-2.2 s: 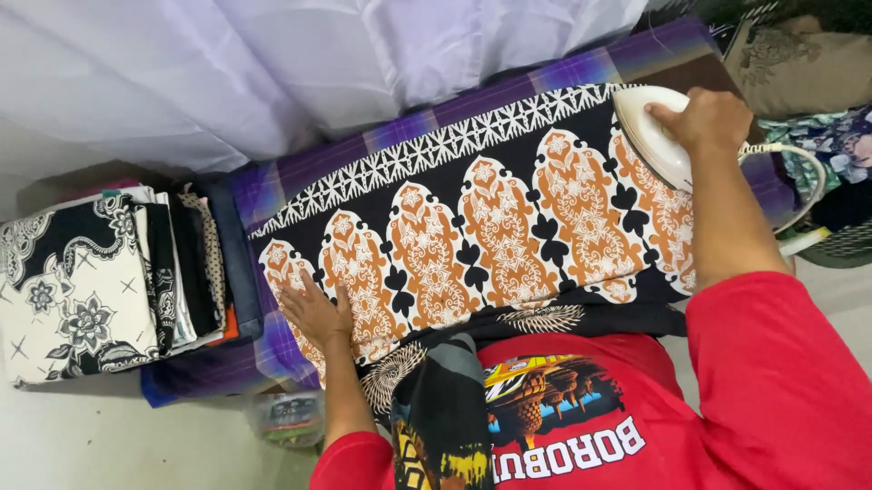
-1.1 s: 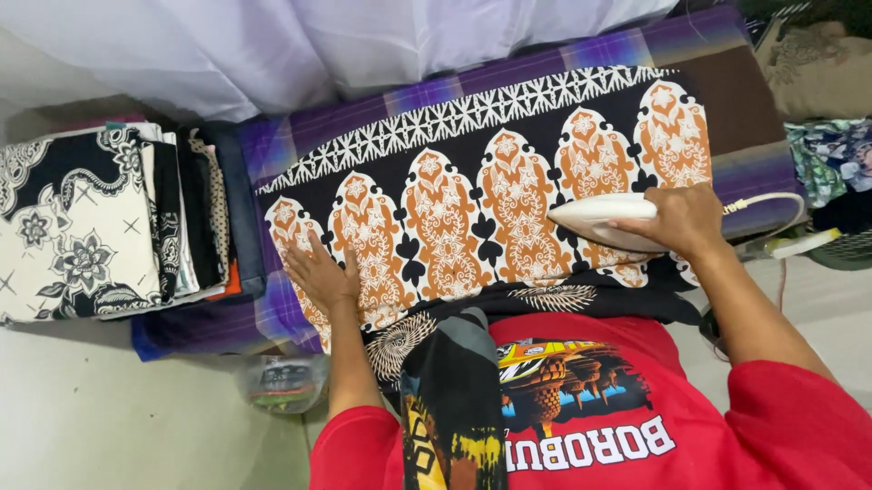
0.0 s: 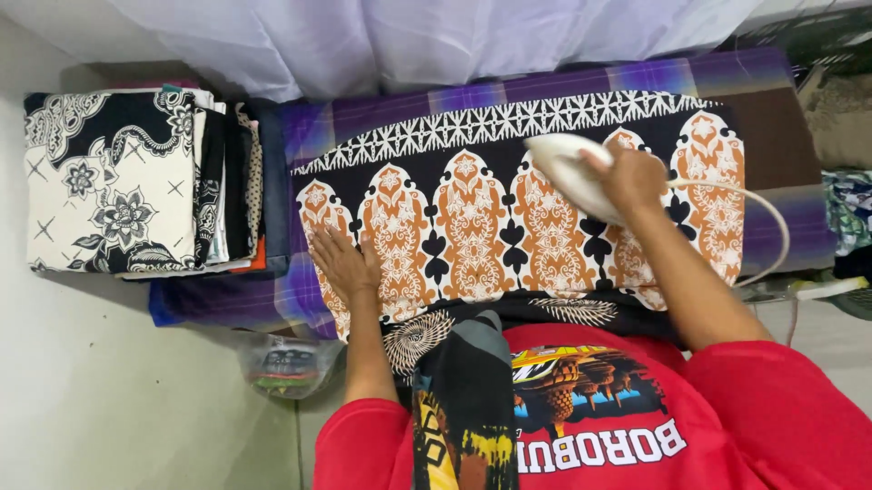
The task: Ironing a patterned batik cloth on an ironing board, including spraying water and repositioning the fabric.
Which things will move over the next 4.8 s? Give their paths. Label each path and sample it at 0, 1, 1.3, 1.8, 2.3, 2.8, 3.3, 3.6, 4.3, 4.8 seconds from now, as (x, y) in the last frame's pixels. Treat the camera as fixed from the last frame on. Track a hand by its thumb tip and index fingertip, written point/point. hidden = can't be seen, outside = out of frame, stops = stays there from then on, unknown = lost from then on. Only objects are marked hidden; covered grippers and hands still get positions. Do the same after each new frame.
white electric iron: (579, 174) (388, 191) (464, 149) (652, 141) (487, 135) (377, 158) (401, 204) (483, 220) (613, 203) (632, 196)
right hand: (581, 156)/(608, 159) (382, 182)/(376, 163) (459, 136)/(460, 114) (670, 122)/(676, 104) (484, 119)/(478, 105) (364, 149)/(361, 132) (390, 201)/(381, 184) (484, 218)/(476, 201) (616, 188)/(630, 170) (838, 227)/(856, 220)

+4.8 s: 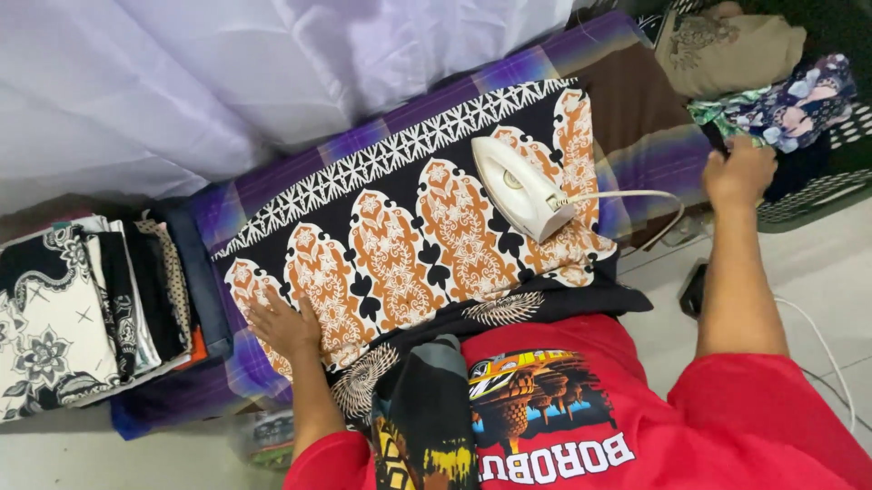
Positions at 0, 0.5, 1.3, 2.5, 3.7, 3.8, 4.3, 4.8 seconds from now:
white electric iron: (522, 188) (522, 188) (522, 188) (548, 180) (582, 123) (584, 120) (555, 155) (563, 131)
left hand: (300, 293)/(262, 289) (300, 303)/(266, 302) (304, 312)/(268, 311) (348, 324)/(283, 311) stops
right hand: (716, 155)/(729, 144) (654, 187)/(711, 189) (706, 163)/(720, 164) (561, 158)/(542, 134) (604, 99)/(605, 89) (600, 105)/(608, 86) (570, 134)/(574, 125) (564, 116)/(572, 105)

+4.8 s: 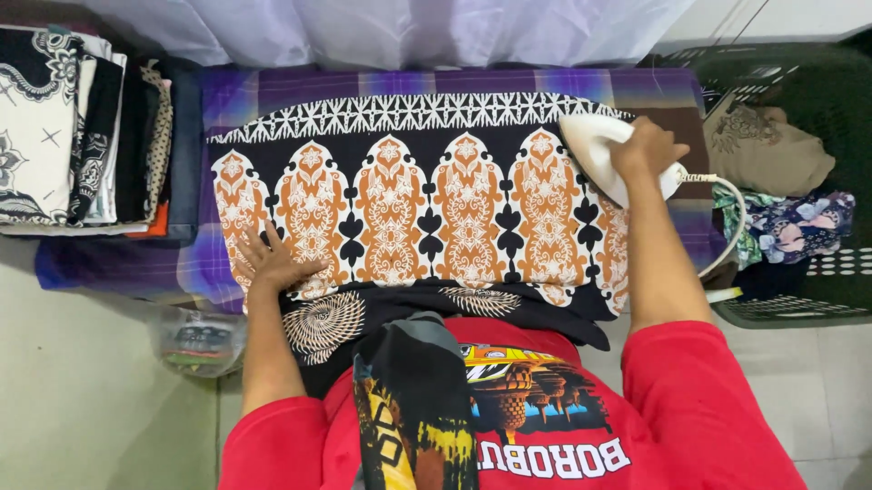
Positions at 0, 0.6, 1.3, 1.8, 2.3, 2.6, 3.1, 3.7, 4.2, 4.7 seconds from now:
white electric iron: (613, 157) (735, 120) (721, 106) (676, 125) (704, 108) (696, 115) (668, 104) stops
black and orange batik cloth: (429, 218) (430, 214) (430, 210) (428, 208) (429, 210) (429, 210) (422, 202) (411, 205) (425, 217) (426, 257)
left hand: (325, 262)/(265, 220) (326, 261)/(264, 220) (326, 260)/(262, 219) (325, 260)/(264, 219) (325, 262)/(263, 220) (323, 262)/(259, 219) (289, 221)/(246, 205) (212, 162)/(190, 161) (181, 185)/(182, 176) (215, 233)/(166, 209)
right hand: (617, 144)/(629, 136) (717, 140)/(767, 129) (701, 123)/(751, 113) (675, 143)/(707, 117) (695, 125)/(731, 111) (685, 132)/(717, 116) (573, 173)/(582, 160) (615, 137)/(615, 129) (662, 161)/(659, 160) (627, 215)/(643, 212)

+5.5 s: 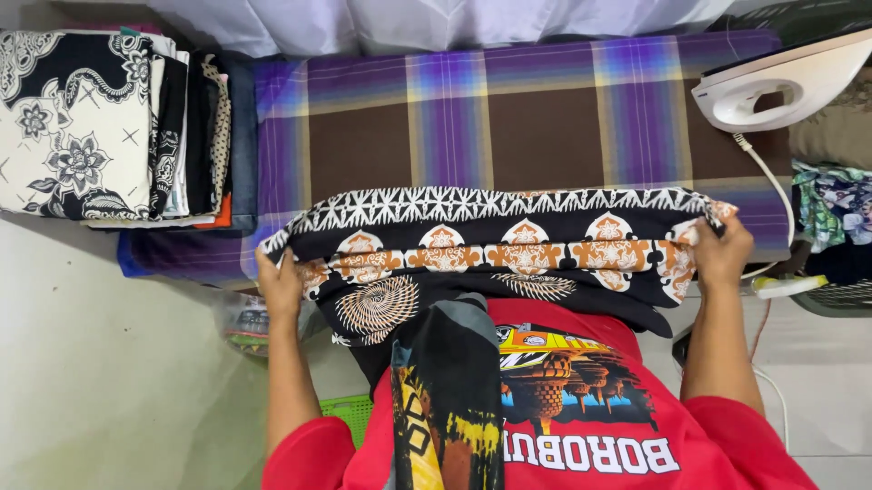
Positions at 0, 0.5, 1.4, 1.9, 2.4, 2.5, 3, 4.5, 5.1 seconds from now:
black and orange batik cloth: (493, 255) (456, 245) (489, 154) (487, 157) (497, 171) (504, 176) (492, 183) stops
left hand: (287, 253)/(276, 244) (32, 293)/(37, 283) (252, 66)/(237, 67) (324, 65)/(292, 43) (344, 204)/(320, 199) (363, 227)/(334, 222) (350, 250)/(347, 252) (393, 229)/(386, 210) (376, 248)/(347, 225)

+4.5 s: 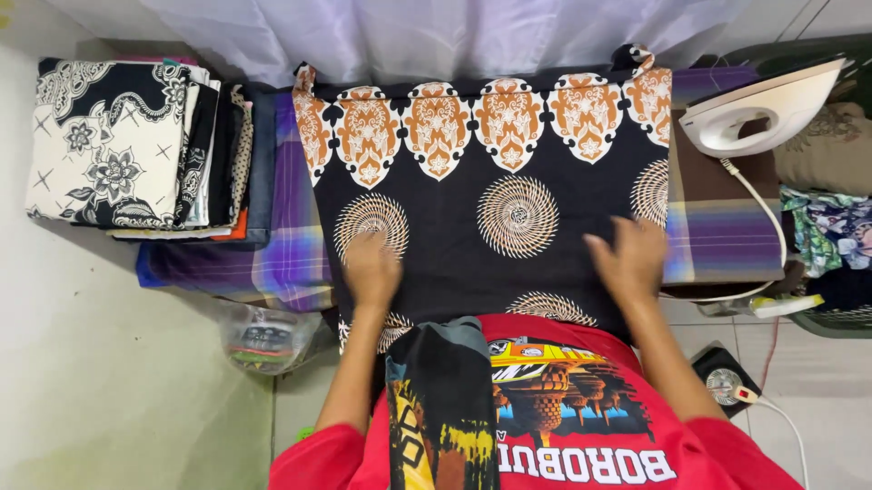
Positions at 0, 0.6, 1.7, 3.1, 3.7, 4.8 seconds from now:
white electric iron: (758, 114) (758, 114) (730, 100) (711, 223) (653, 169) (581, 101)
black and orange batik cloth: (488, 211) (488, 211) (486, 207) (486, 203) (483, 208) (473, 200)
left hand: (394, 250)/(387, 231) (378, 268)/(351, 246) (435, 273)/(394, 228) (436, 272)/(395, 227) (434, 275)/(393, 228) (429, 274)/(387, 226)
right hand: (589, 242)/(611, 223) (595, 249)/(618, 223) (746, 117)/(767, 119) (702, 209)/(738, 230) (666, 187)/(683, 156) (578, 104)/(609, 93)

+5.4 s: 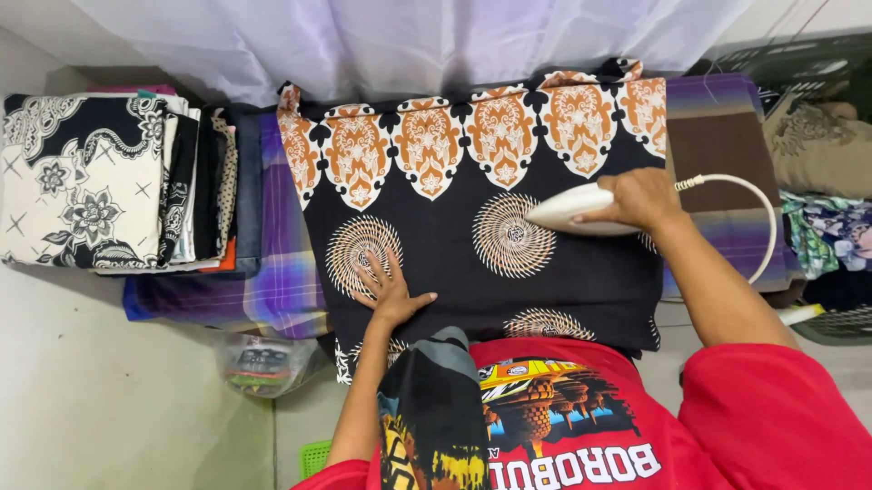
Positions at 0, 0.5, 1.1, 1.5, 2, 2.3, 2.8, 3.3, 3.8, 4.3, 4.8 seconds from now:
white electric iron: (589, 211) (596, 267) (624, 139) (635, 118) (613, 179) (600, 249) (539, 253) (503, 130) (508, 148) (518, 268) (518, 222)
left hand: (433, 297)/(388, 248) (399, 269)/(345, 253) (393, 286)/(337, 251) (394, 286)/(340, 255) (394, 289)/(338, 254) (392, 288)/(337, 253) (395, 289)/(338, 255) stops
right hand: (583, 221)/(604, 195) (594, 279)/(618, 254) (611, 126)/(656, 122) (620, 98)/(673, 94) (602, 177)/(634, 164) (597, 262)/(619, 236) (534, 260)/(557, 235) (492, 120)/(530, 113) (491, 142)/(526, 127) (514, 283)/(527, 252) (511, 225)/(536, 201)

